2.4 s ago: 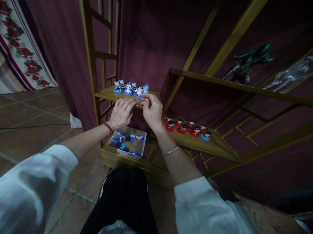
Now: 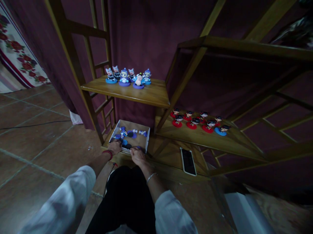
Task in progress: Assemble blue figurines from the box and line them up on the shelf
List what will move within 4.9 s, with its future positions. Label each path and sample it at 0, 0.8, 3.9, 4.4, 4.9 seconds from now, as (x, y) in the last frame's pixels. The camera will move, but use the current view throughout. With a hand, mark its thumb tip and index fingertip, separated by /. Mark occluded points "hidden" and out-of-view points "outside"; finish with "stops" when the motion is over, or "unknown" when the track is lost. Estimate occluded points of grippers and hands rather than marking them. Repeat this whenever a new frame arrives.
pig figurine in blue and white robe: (117, 138) hidden hidden (120, 136) (124, 138)
left hand: (121, 145)/(121, 146) (118, 143)/(120, 138) (119, 140)/(120, 136) (119, 141)/(121, 138) (125, 142)/(127, 138)

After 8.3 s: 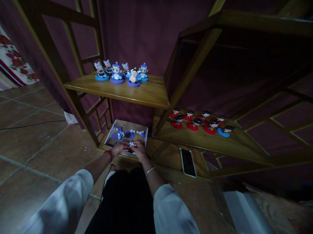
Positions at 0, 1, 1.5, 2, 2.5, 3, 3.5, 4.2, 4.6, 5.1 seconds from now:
round light blue base: hidden hidden hidden hidden (123, 142) (127, 144) (130, 145) stops

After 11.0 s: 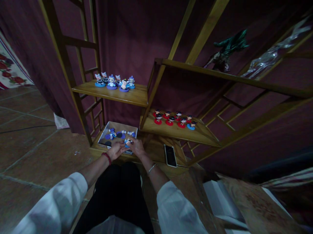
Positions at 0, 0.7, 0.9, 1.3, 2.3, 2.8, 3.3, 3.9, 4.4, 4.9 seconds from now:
left hand: (126, 146)/(126, 143) (126, 146)/(127, 142) (125, 144)/(126, 141) (122, 139)/(123, 140) (123, 140)/(124, 139) (125, 146)/(124, 142) stops

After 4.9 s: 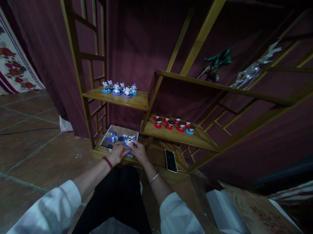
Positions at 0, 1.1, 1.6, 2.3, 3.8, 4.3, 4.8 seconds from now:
left hand: (127, 148)/(126, 143) (129, 148)/(126, 144) (130, 150)/(129, 145) (132, 152)/(132, 147) unknown
right hand: (129, 144)/(128, 143) (130, 145)/(129, 142) (132, 146)/(132, 144) (135, 149)/(133, 145) (133, 149)/(133, 144) stops

